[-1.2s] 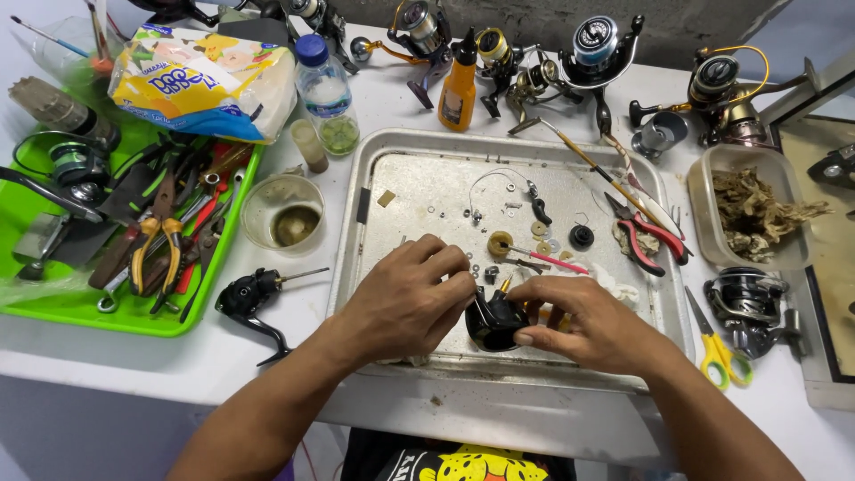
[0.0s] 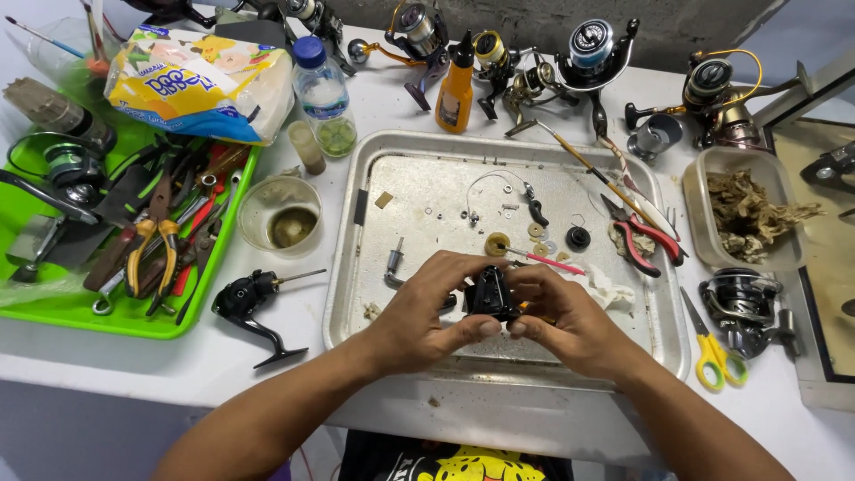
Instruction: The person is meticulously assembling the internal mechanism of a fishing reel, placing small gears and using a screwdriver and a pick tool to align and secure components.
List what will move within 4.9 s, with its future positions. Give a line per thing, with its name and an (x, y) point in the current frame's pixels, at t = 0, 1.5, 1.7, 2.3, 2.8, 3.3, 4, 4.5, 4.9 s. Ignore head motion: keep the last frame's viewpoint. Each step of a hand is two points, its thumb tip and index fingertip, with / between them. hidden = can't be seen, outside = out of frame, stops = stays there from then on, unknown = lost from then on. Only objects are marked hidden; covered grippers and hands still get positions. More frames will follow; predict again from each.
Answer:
black reel rotor: (490, 295) (395, 228) (401, 229) (453, 276) (464, 315) (481, 342) (480, 337) stops
small brass pin: hidden hidden hidden (509, 289) (501, 295) stops
left hand: (499, 326)/(503, 255) (432, 246)/(424, 199) (436, 249)/(428, 205) (494, 312)/(487, 265) (458, 266)/(498, 304) (493, 308)/(495, 329) (496, 306)/(503, 338) (496, 310)/(508, 331) (494, 306)/(504, 324)
right hand: (509, 327)/(492, 284) (545, 245)/(549, 239) (540, 246)/(544, 240) (505, 293)/(503, 297) (503, 300)/(504, 298) (514, 304)/(496, 301) (502, 300)/(495, 297) (502, 301)/(496, 299) (507, 300)/(499, 289)

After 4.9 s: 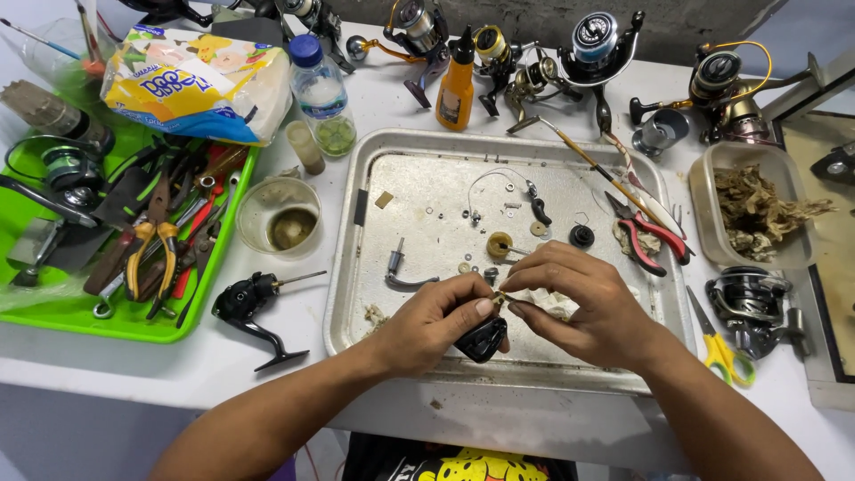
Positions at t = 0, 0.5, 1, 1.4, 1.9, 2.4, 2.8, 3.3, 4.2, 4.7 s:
black reel rotor: (480, 337) (484, 339) (476, 338) (477, 339) (479, 327) (473, 321) stops
small brass pin: (500, 298) (503, 307) (492, 334) (492, 335) (495, 329) (493, 329) (488, 325) (487, 326) hidden hidden
left hand: (497, 307)/(507, 325) (502, 312)/(508, 329) (495, 298)/(517, 315) (493, 297)/(510, 301) (494, 321)/(508, 293) (491, 340)/(504, 288) (489, 343)/(498, 288) stops
right hand: (510, 301)/(502, 290) (506, 308)/(502, 305) (503, 330)/(499, 331) (503, 332)/(501, 333) (504, 326)/(498, 323) (504, 325)/(499, 323) (513, 316)/(516, 304) (505, 331)/(495, 323) (496, 329)/(501, 323) (495, 335)/(498, 325)

